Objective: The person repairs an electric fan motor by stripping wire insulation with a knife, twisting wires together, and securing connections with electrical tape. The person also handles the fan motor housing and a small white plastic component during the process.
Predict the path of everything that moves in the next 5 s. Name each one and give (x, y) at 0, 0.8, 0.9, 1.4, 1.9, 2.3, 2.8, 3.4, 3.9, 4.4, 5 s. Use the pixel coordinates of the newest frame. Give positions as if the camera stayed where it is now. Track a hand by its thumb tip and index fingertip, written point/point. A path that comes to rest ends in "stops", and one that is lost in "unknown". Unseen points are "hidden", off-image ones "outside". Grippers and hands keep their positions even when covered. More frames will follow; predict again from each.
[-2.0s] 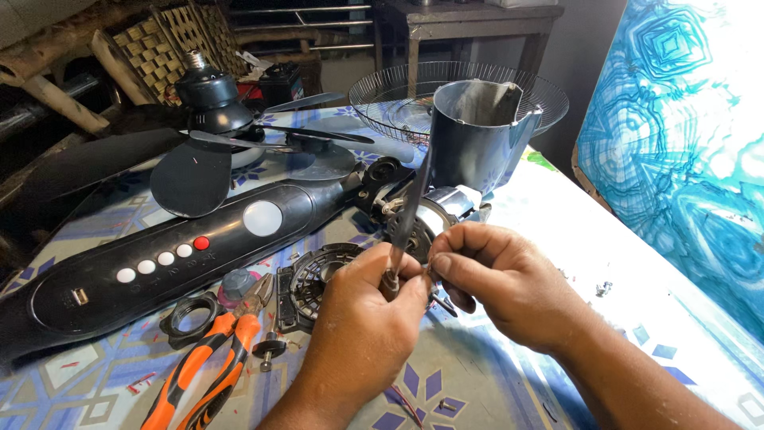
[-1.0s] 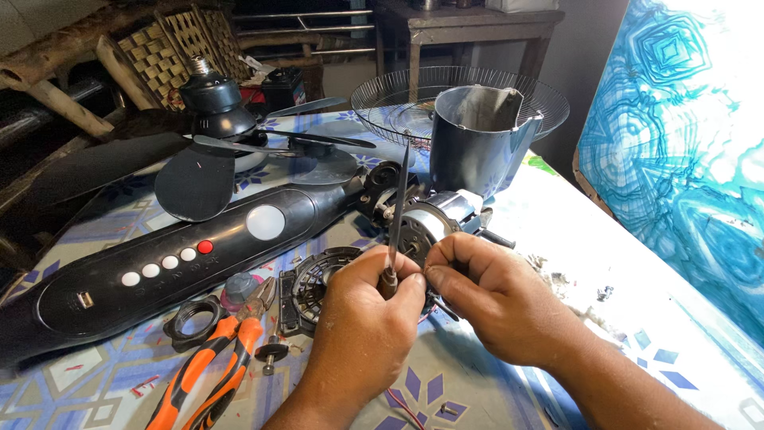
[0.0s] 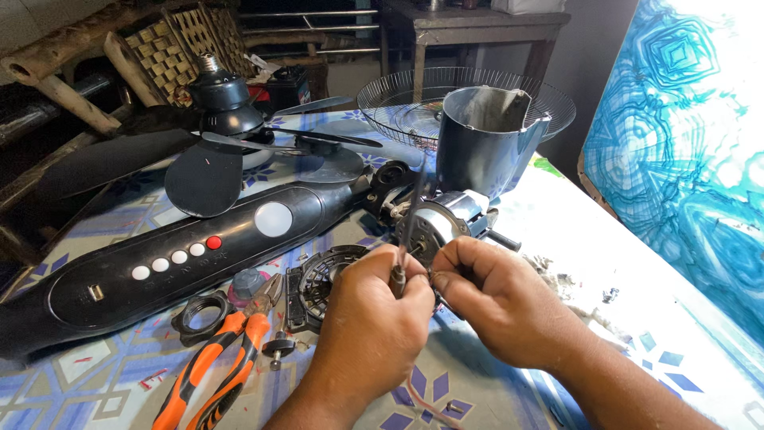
thin-bladed knife: (403, 244) (409, 242) (410, 243) (408, 244) (406, 242) (401, 242) (409, 245) (409, 247) (425, 252) (414, 248) (403, 261)
short red wire: (415, 394) (411, 377) (411, 372) (431, 363) (443, 360) (449, 355) (462, 342) (462, 345) (441, 361) (432, 359) (448, 323)
left hand: (422, 278)/(420, 288) (425, 278)/(424, 285) (423, 281)/(424, 285) (423, 284)/(424, 286) (427, 280)/(426, 289) (432, 274)/(429, 281) (429, 273)/(425, 274) (431, 271)/(428, 279) (433, 277)/(429, 278) (426, 274)/(423, 275) (434, 265)/(433, 263)
right hand: (442, 283)/(440, 289) (439, 281)/(437, 284) (439, 282)/(437, 285) (438, 282)/(434, 284) (444, 279)/(445, 287) (449, 273)/(448, 284) (440, 284)/(429, 269) (438, 287)/(434, 277) (446, 287)/(442, 287) (440, 279)/(445, 294) (441, 264)/(426, 261)

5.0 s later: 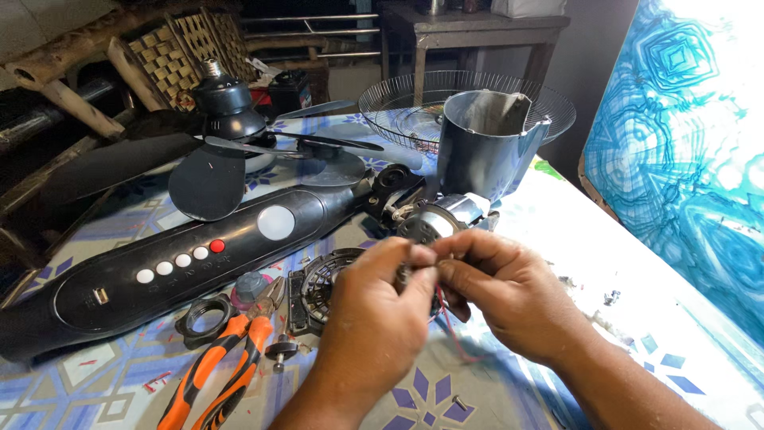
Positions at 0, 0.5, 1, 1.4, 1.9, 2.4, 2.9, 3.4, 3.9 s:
thin-bladed knife: (403, 263) (401, 240) (385, 241) (392, 242) (388, 241) (386, 239) (371, 237) (381, 239) (373, 237)
short red wire: (449, 325) (437, 325) (416, 331) (416, 365) (406, 342) (415, 298) (387, 321) (398, 309) (391, 305)
left hand: (435, 267)/(434, 265) (449, 279)/(429, 272) (428, 273)/(407, 224) (430, 273)/(409, 227) (429, 273)/(403, 229) (422, 274)/(395, 226) (423, 274)/(416, 242) (418, 262)/(418, 272) (412, 258)/(414, 276)
right hand: (442, 266)/(427, 263) (448, 263)/(435, 259) (452, 247)/(446, 261) (441, 256)/(444, 285) (448, 261)/(444, 269) (465, 230)/(466, 266) (447, 260)/(440, 259) (473, 234)/(463, 263) (458, 244)/(448, 240)

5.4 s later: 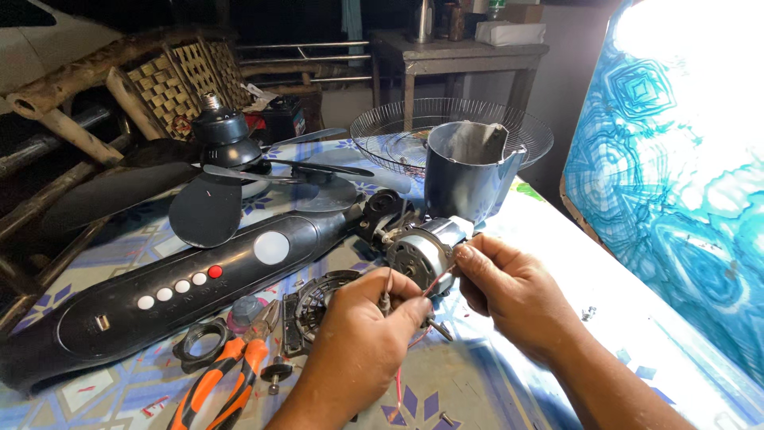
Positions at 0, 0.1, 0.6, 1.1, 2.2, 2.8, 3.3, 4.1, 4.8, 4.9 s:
thin-bladed knife: (390, 276) (382, 282) (369, 262) (367, 263) (366, 253) (368, 253) (367, 251) (355, 256) (349, 250) (343, 248)
short red wire: (415, 311) (415, 297) (395, 303) (393, 305) (383, 270) (394, 268) (394, 269) (375, 281) (374, 275) (373, 274)
left hand: (427, 304)/(419, 307) (420, 294)/(417, 301) (400, 294)/(404, 304) (401, 295)/(405, 302) (374, 271)/(372, 267) (387, 268)/(385, 268) (389, 270)/(385, 269) (369, 279)/(369, 273) (365, 271)/(367, 280) (362, 271)/(363, 282)
right hand: (463, 251)/(454, 273) (471, 241)/(459, 256) (463, 254)/(460, 244) (450, 264)/(445, 274) (473, 242)/(472, 231) (450, 262)/(443, 258) (451, 258)/(445, 265) (467, 256)/(459, 244) stops

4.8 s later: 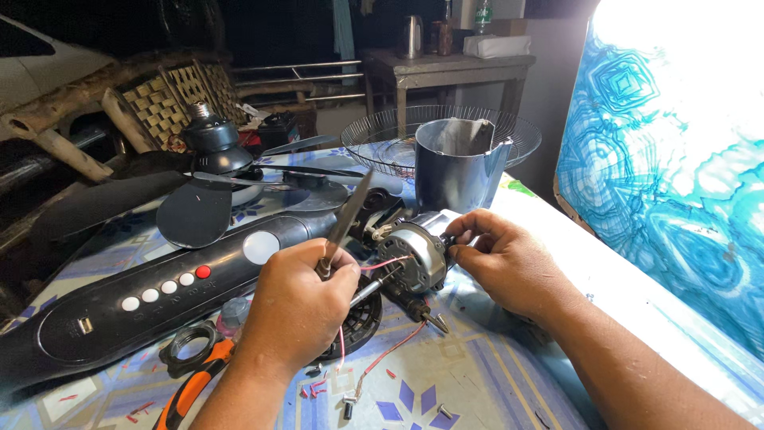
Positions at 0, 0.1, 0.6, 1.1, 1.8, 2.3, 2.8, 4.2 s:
thin-bladed knife: (333, 246) (327, 244) (300, 236) (310, 235) (307, 226) (302, 237) (312, 240) (354, 255)
short red wire: (361, 270) (359, 269) (342, 251) (348, 246) (347, 242) (345, 251) (349, 258) (393, 283)
silver fan motor with white gearbox: (421, 248) (420, 249) (418, 249) (419, 250) (412, 252) (422, 255) (419, 267) (414, 268)
left hand: (351, 266)/(353, 276) (348, 267)/(350, 278) (329, 254)/(330, 261) (341, 250)/(341, 257) (342, 247)/(342, 256) (339, 255)/(338, 265) (349, 260)/(345, 270) (388, 285)/(385, 286)
right hand: (452, 252)/(447, 241) (452, 252)/(447, 242) (452, 255)/(445, 240) (450, 233)/(458, 208) (445, 239)/(446, 228) (427, 212)/(459, 203) (422, 239)/(448, 215) (450, 258)/(460, 226)

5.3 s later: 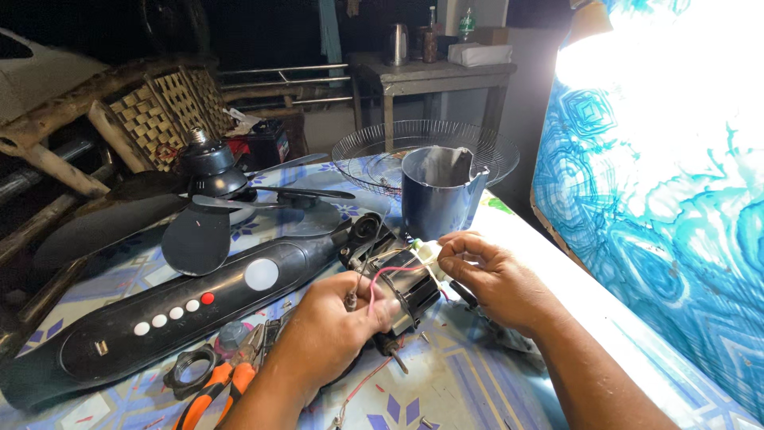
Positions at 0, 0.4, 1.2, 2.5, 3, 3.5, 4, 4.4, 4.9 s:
thin-bladed knife: (356, 284) (347, 257) (387, 217) (358, 228) (325, 220) (321, 225) (325, 228) (341, 227) (345, 228)
short red wire: (377, 277) (385, 251) (413, 248) (373, 253) (358, 242) (360, 246) (357, 255) (369, 253) (372, 258)
left hand: (390, 308)/(381, 308) (373, 274)/(369, 269) (393, 249)/(368, 249) (359, 246)/(357, 253) (344, 238)/(345, 246) (343, 248)/(345, 254) (342, 256)/(343, 263) (356, 256)/(353, 265) (361, 260)/(362, 266)
right hand: (442, 261)/(438, 262) (457, 245)/(452, 249) (453, 242)/(445, 242) (438, 244)/(416, 248) (435, 242)/(410, 254) (437, 245)/(417, 260) (439, 246)/(416, 260) (436, 243)/(411, 263) (435, 246)/(407, 264)

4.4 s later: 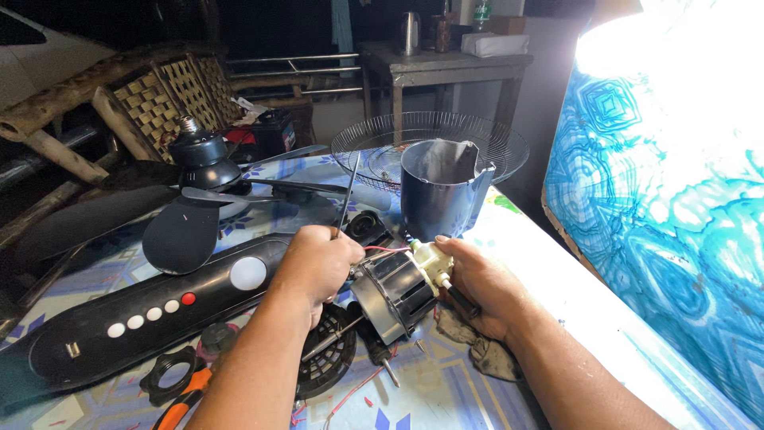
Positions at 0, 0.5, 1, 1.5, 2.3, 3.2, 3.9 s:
thin-bladed knife: (341, 221) (346, 221) (354, 221) (341, 221) (346, 221) (355, 224) (377, 221)
short red wire: (370, 248) (373, 254) (380, 250) (369, 246) (367, 240) (382, 259) (392, 262)
silver fan motor with white gearbox: (398, 290) (398, 297) (401, 294) (399, 297) (401, 304) stops
left hand: (357, 252)/(354, 261) (362, 256)/(363, 262) (371, 256)/(375, 259) (353, 257)/(355, 258) (374, 242)/(365, 254) (370, 255)/(371, 270) (376, 250)/(379, 256)
right hand: (442, 241)/(415, 260) (441, 243)/(410, 261) (439, 241)/(413, 260) (428, 249)/(418, 259) (434, 256)/(420, 252) (441, 249)/(426, 254) (438, 247)/(422, 254)

